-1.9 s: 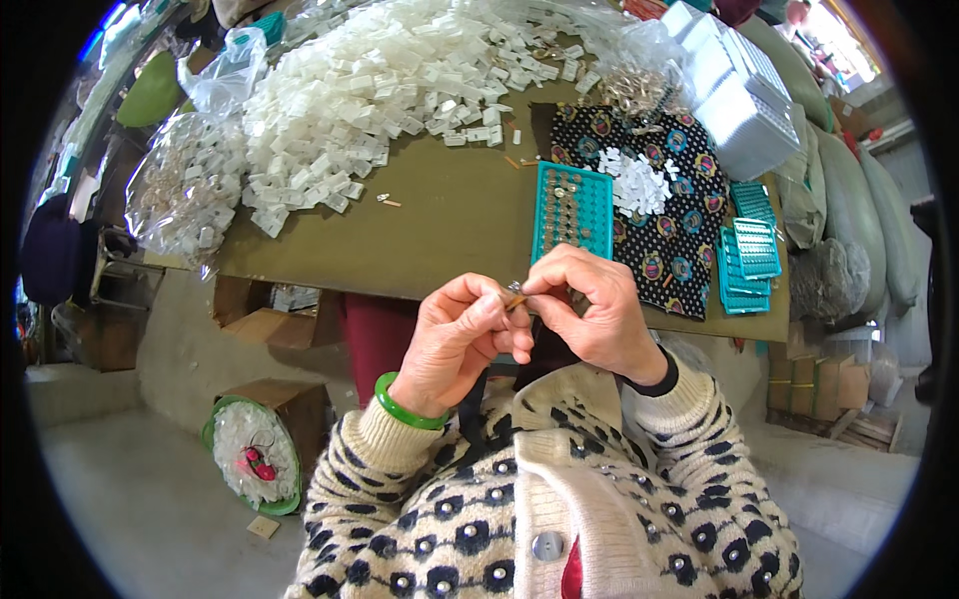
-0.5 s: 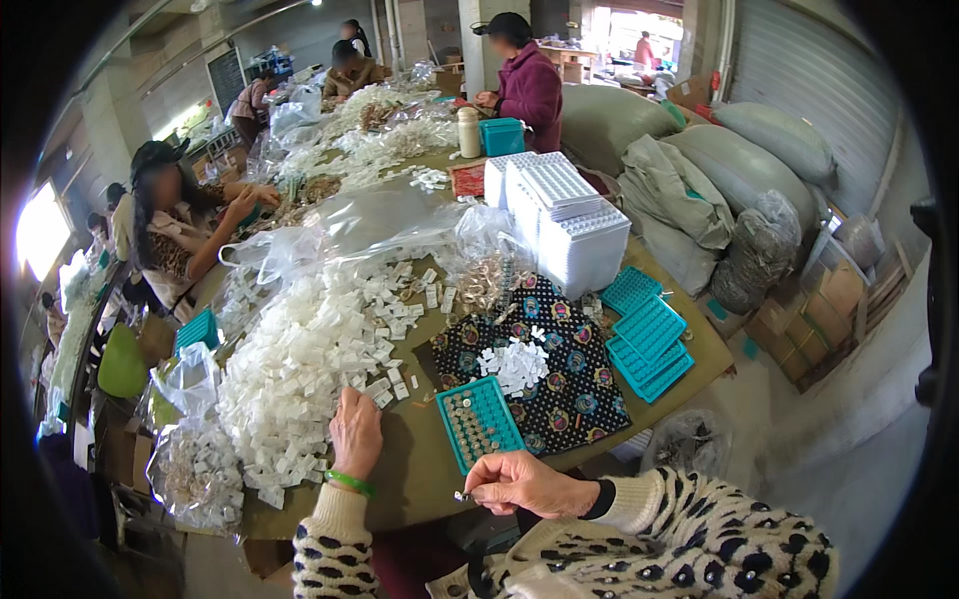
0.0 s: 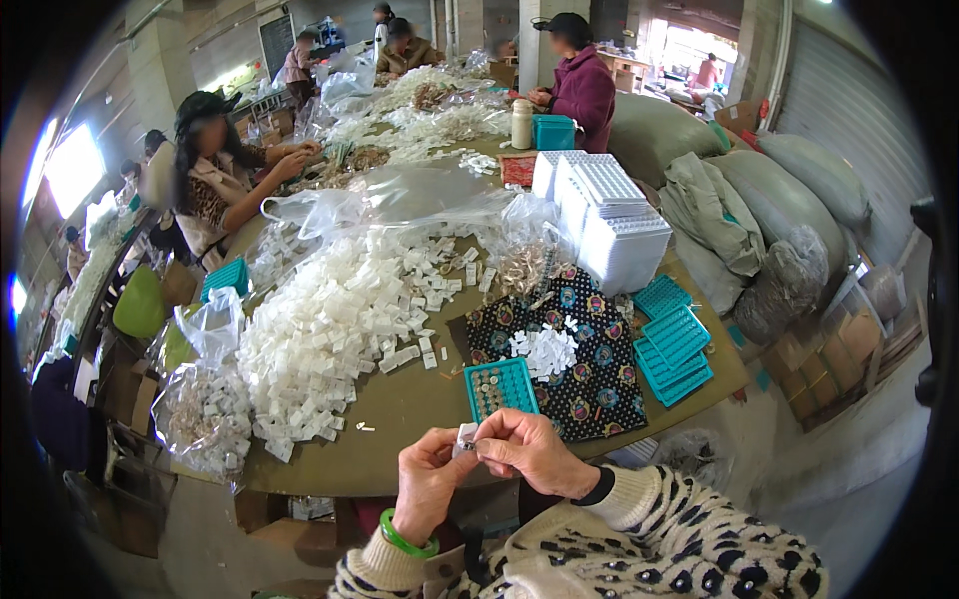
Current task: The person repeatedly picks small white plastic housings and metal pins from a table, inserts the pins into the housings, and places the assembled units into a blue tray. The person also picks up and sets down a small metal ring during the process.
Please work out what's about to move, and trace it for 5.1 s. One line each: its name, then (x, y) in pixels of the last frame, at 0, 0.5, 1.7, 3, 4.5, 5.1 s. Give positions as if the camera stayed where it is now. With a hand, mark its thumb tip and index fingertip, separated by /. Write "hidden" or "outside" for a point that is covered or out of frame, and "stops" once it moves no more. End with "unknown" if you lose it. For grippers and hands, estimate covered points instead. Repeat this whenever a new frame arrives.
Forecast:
metal pin component with clasp ring: (468, 445) (475, 446) (464, 468) (459, 465) (457, 463) (457, 472)
white hinged plastic housing: (466, 436) (450, 452) (448, 459) (445, 460) stops
left hand: (476, 453)/(470, 434) (456, 468)/(455, 442) (465, 475)/(453, 462) (454, 469)/(441, 465) (449, 468)/(437, 466) (445, 472)/(440, 460)
right hand: (481, 444)/(477, 442) (488, 445)/(490, 442) (483, 467)/(477, 464) (485, 467)/(479, 466) (478, 467)/(472, 465) (472, 478)/(476, 476)

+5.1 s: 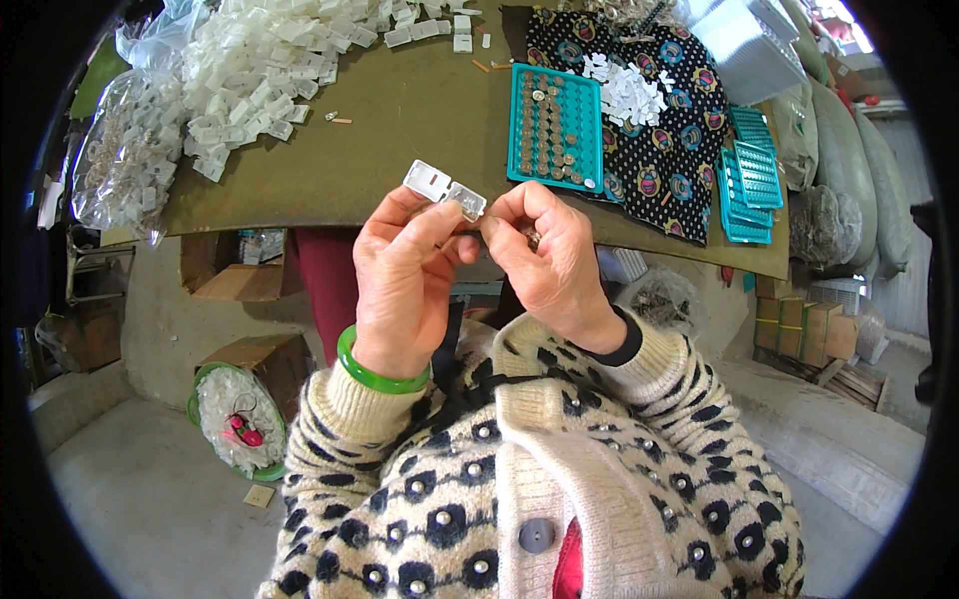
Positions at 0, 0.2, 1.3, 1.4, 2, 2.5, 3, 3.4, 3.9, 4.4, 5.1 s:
metal pin component with clasp ring: (466, 208) (463, 212) (504, 244) (504, 241) (502, 207) (508, 193) (517, 203) (524, 211) (515, 206) (526, 208) (529, 199)
white hinged plastic housing: (445, 190) (436, 191) (506, 230) (508, 229) (502, 193) (503, 172) (522, 178) (526, 188) (520, 188) (523, 187) (527, 177)
left hand: (448, 204)/(444, 182) (442, 206)/(428, 171) (506, 248)/(507, 222) (506, 246)/(507, 221) (502, 216)/(506, 187) (504, 202)/(502, 169) (520, 213)/(515, 181) (524, 224)/(516, 187) (522, 218)/(515, 192) (506, 193)/(514, 181) (508, 201)/(518, 173)
right hand: (486, 224)/(491, 222) (490, 222)/(483, 219) (585, 187)/(592, 180) (596, 177)/(601, 174) (589, 133)/(596, 129) (574, 151)/(575, 143) (540, 206)/(539, 194) (549, 206)/(551, 191) (543, 215)/(539, 204) (573, 169)/(573, 155) (553, 192)/(561, 178)

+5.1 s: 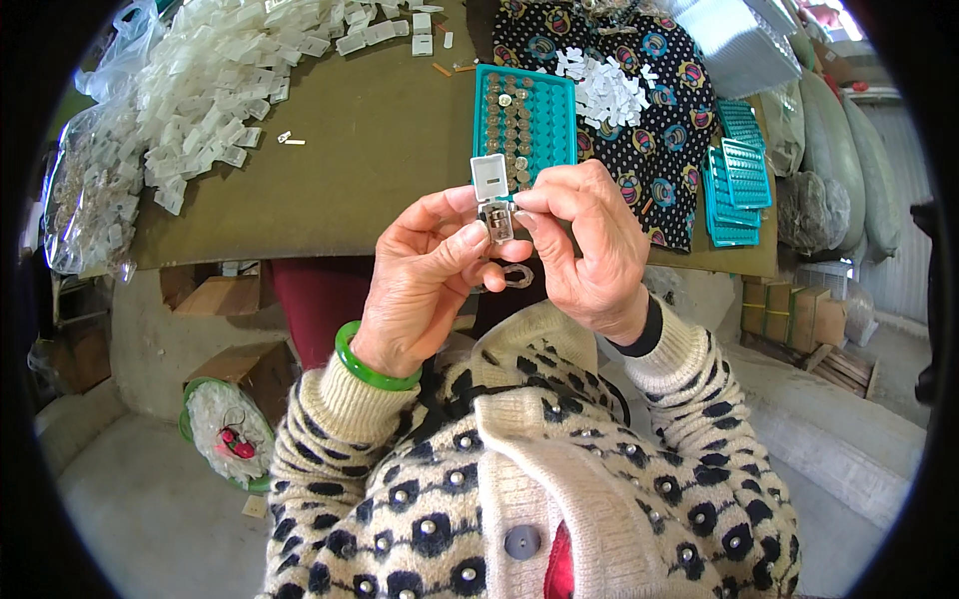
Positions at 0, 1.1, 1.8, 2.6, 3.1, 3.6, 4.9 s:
metal pin component with clasp ring: (496, 222) (501, 250) (509, 256) hidden hidden hidden hidden
white hinged plastic housing: (493, 198) (509, 224) (509, 245) (502, 265) (489, 247) (494, 260) (498, 267)
small white plastic tab: hidden hidden hidden hidden hidden (599, 111) (513, 271)
left hand: (472, 227)/(484, 192) (489, 254)/(490, 218) (490, 267)/(486, 231) (477, 267)/(487, 249) (463, 252)/(468, 229) (462, 260)/(475, 232) (479, 257)/(490, 240)
right hand: (522, 213)/(529, 201) (514, 239)/(501, 178) (529, 218)/(527, 217) (479, 282)/(486, 246) (590, 125)/(591, 117) (602, 110)/(604, 111) (533, 264)/(526, 272)

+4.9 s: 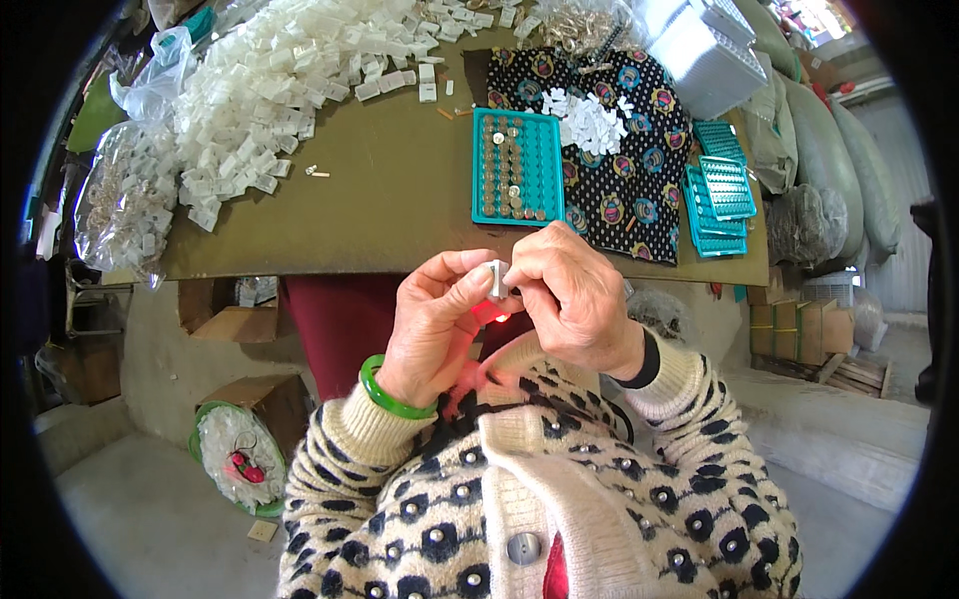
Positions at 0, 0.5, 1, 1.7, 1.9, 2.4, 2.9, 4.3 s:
white hinged plastic housing: (496, 280) (491, 280) (494, 291) (469, 261) (469, 262) (471, 260) (467, 265) (400, 271)
left hand: (479, 271)/(488, 257) (470, 269)/(485, 258) (477, 277)/(486, 271) (457, 239)/(468, 230) (465, 251)/(477, 239) (465, 245)/(474, 239) (463, 246)/(473, 240) (437, 251)/(436, 236)
right hand: (526, 276)/(517, 278) (515, 277)/(515, 271) (523, 286)/(523, 281) (450, 24)/(460, 31) (426, 25)/(443, 25) (445, 49)/(457, 59) (429, 32)/(438, 30) (473, 237)/(462, 233)

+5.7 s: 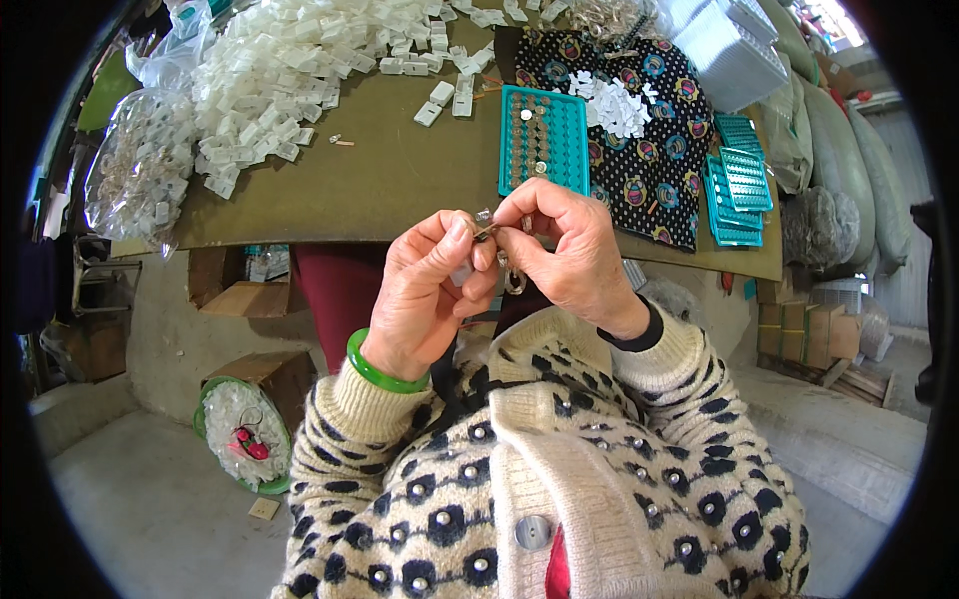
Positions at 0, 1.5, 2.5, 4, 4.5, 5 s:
white hinged plastic housing: (460, 273) hidden (439, 230) (441, 243) (451, 263) (451, 270)
metal pin component with clasp ring: (484, 226) (522, 218) (493, 219) (482, 222) (484, 223) (460, 214)
white hinged plastic housing: (433, 103) (442, 99) (464, 193) (466, 209) (461, 207) (441, 198)
white hinged plastic housing: (463, 94) (487, 89) (495, 93) stops
left hand: (455, 221)/(468, 237) (444, 105)/(434, 95) (457, 230)/(454, 186) (478, 227)/(460, 213) (460, 217)/(466, 208) (441, 210)/(447, 185)
right hand: (502, 230)/(500, 222) (537, 220)/(534, 217) (517, 224)/(515, 213) (510, 244)/(499, 238) (504, 230)/(517, 214) (493, 242)/(497, 220)

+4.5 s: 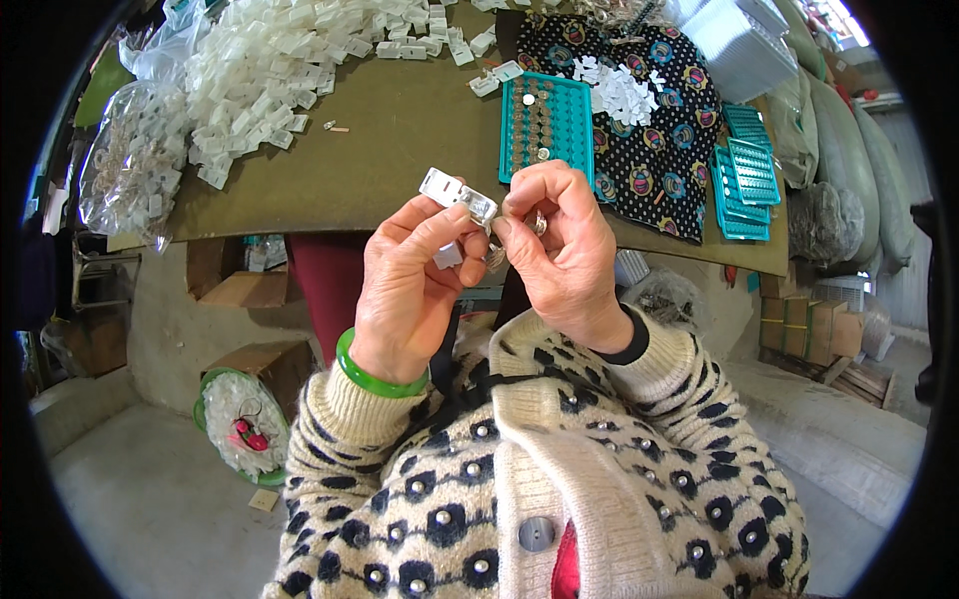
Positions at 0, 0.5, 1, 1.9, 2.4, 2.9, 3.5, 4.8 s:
white hinged plastic housing: (447, 255) (447, 261) (447, 268) (457, 235) (462, 218) (466, 209) (482, 221) (439, 198)
metal pin component with clasp ring: (481, 213) (456, 203) (500, 245) (481, 242) (486, 216) (504, 202) (520, 210) (489, 191)
white hinged plastic housing: (457, 196) (437, 186) (495, 229) (479, 231) (486, 206) (499, 181) (526, 189) (484, 171)
left hand: (455, 206)/(463, 197) (436, 199)/(443, 172) (486, 254)/(481, 233) (491, 249)/(478, 229) (492, 221)/(490, 201) (501, 210)/(502, 176) (526, 226)/(521, 193) (466, 187)/(481, 163)
right hand: (502, 220)/(516, 203) (491, 232)/(494, 210) (492, 245)/(480, 224) (565, 186)/(568, 178) (571, 163)/(572, 159) (567, 175)/(565, 164) (541, 223)/(541, 196) (557, 100)/(551, 95)

